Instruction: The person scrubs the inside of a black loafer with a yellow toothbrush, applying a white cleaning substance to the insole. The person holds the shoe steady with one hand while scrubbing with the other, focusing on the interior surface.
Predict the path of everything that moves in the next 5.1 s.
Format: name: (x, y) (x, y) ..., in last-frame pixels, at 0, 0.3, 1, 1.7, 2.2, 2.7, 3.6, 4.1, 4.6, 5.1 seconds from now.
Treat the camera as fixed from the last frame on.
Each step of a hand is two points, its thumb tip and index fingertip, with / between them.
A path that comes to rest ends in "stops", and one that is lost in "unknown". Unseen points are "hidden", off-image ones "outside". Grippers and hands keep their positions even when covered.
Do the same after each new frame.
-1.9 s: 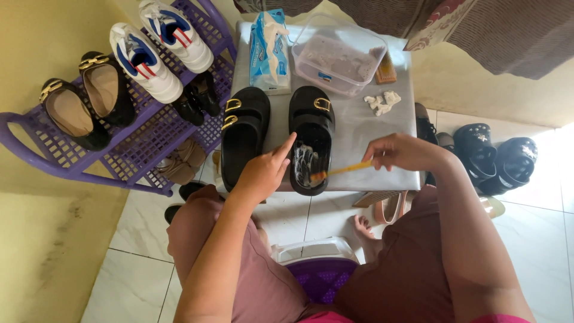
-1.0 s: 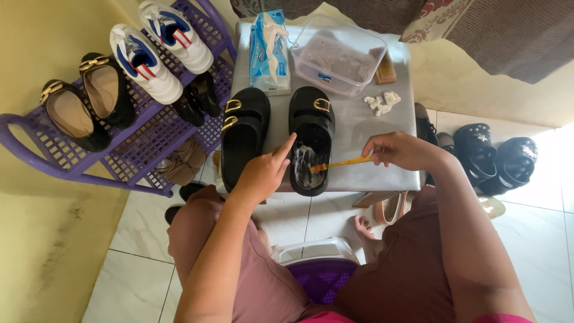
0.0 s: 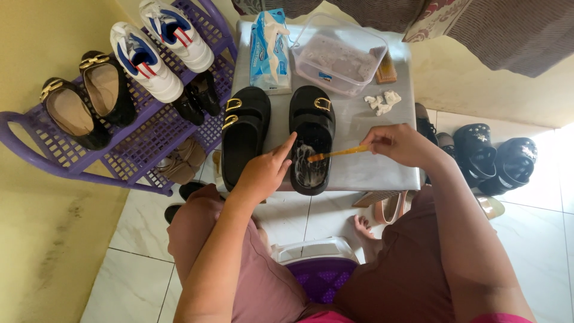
yellow toothbrush: (343, 152) (341, 145) (342, 148) (344, 164) (343, 161) (339, 154) (330, 165) (333, 166) (335, 160) (341, 161)
right hand: (374, 149)/(366, 147) (372, 148)/(364, 142) (374, 151)/(362, 144) (371, 159)/(360, 158) (373, 158)/(361, 157) (370, 153)/(357, 151) (357, 161)/(346, 160) (359, 161)/(348, 159) (363, 156)/(353, 153) (368, 154)/(357, 152)

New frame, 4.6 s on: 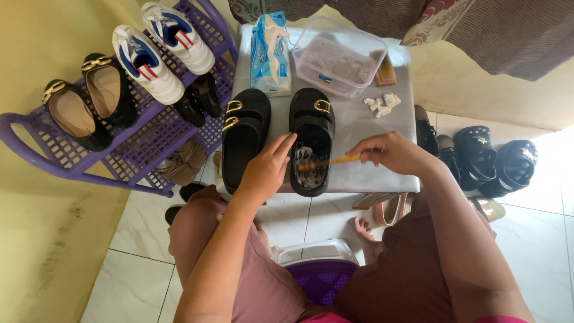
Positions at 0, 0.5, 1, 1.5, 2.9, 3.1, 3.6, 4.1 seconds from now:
yellow toothbrush: (335, 161) (341, 163) (350, 144) (362, 138) (350, 147) stops
left hand: (286, 158)/(298, 133) (289, 154)/(297, 134) (288, 154)/(298, 134) (295, 156)/(309, 135) (240, 146)/(236, 151) (226, 161)/(228, 156) (239, 179)/(235, 148) (257, 193)/(250, 157)
right hand: (363, 157)/(352, 155) (367, 156)/(356, 153) (378, 142)/(368, 136) (391, 135)/(381, 128) (383, 141)/(366, 142) (380, 140)/(365, 140) (380, 134)/(368, 135) (378, 139)/(367, 140)

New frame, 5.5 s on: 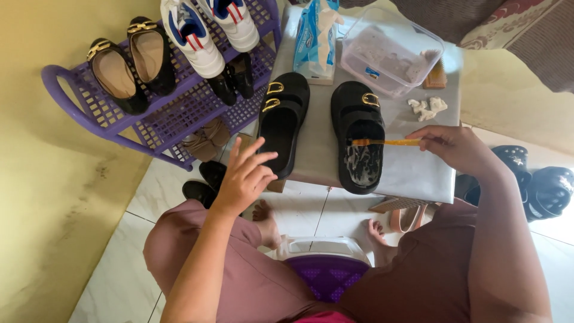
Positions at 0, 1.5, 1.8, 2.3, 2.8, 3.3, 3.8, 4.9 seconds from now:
yellow toothbrush: (391, 142) (388, 143) (388, 143) (388, 143) (387, 144) (387, 144) (387, 144) (388, 163)
left hand: (278, 174)/(270, 177) (269, 172)/(266, 176) (271, 173)/(267, 177) (271, 175)/(261, 178) (269, 176)/(259, 170) (278, 182)/(267, 144) (274, 177)/(288, 162) (310, 164)/(319, 168)
right hand: (423, 141)/(409, 140) (420, 143)/(406, 142) (420, 143)/(405, 142) (420, 142)/(405, 142) (419, 143)/(405, 141) (418, 144)/(404, 142) (418, 142)/(403, 141) (418, 158)/(407, 158)

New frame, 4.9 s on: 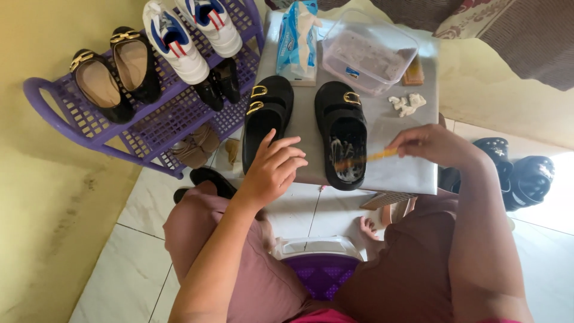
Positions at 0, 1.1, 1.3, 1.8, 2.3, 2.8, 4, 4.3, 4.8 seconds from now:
yellow toothbrush: (370, 158) (372, 169) (372, 153) (368, 143) (378, 151) (385, 150) (382, 168) (379, 161) (372, 163)
left hand: (294, 162)/(303, 166) (326, 140)/(340, 122) (326, 139)/(341, 124) (321, 140)/(341, 124) (319, 143)/(340, 126) stops
right hand: (399, 151)/(389, 152) (403, 165)/(393, 165) (404, 156)/(393, 152) (398, 146)/(389, 141) (414, 148)/(398, 151) (421, 148)/(405, 152) (413, 160)/(410, 166) (411, 155)/(407, 161) (403, 163)/(400, 163)

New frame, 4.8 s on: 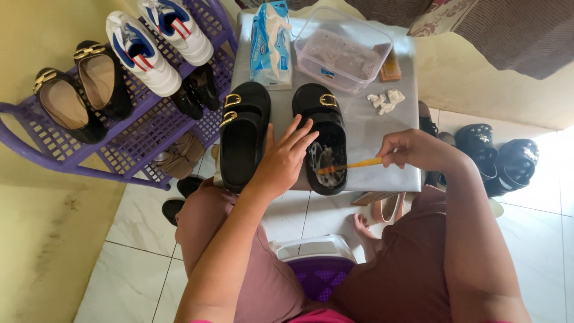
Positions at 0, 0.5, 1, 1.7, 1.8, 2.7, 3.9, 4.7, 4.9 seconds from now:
yellow toothbrush: (354, 165) (362, 163) (359, 158) (358, 172) (358, 162) (365, 150) (349, 148) (348, 153) (347, 166)
right hand: (384, 163)/(381, 163) (396, 156)/(394, 165) (393, 154)/(388, 160) (388, 166)/(383, 167) (392, 159)/(387, 158) (396, 146)/(393, 148) (379, 152)/(376, 149) (377, 150)/(374, 148) (377, 162)/(372, 161)

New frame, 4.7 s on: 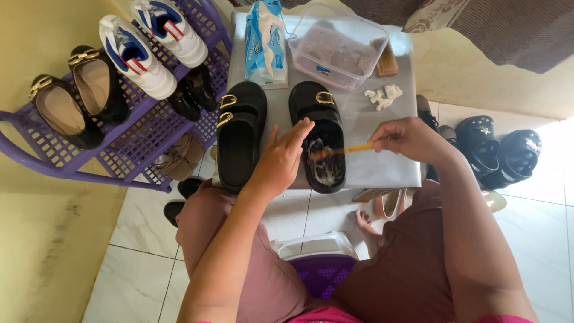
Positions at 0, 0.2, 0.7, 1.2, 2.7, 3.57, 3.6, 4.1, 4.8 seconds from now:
yellow toothbrush: (345, 150) (345, 164) (346, 147) (354, 143) (370, 137) (354, 135) (352, 137) (349, 137) (345, 142)
right hand: (375, 146)/(371, 144) (375, 158)/(370, 157) (380, 138)/(378, 134) (382, 109)/(373, 117) (398, 99)/(392, 107) (382, 107)/(374, 116) (381, 108)/(373, 117) (375, 109)/(368, 116) (367, 113)/(360, 121)

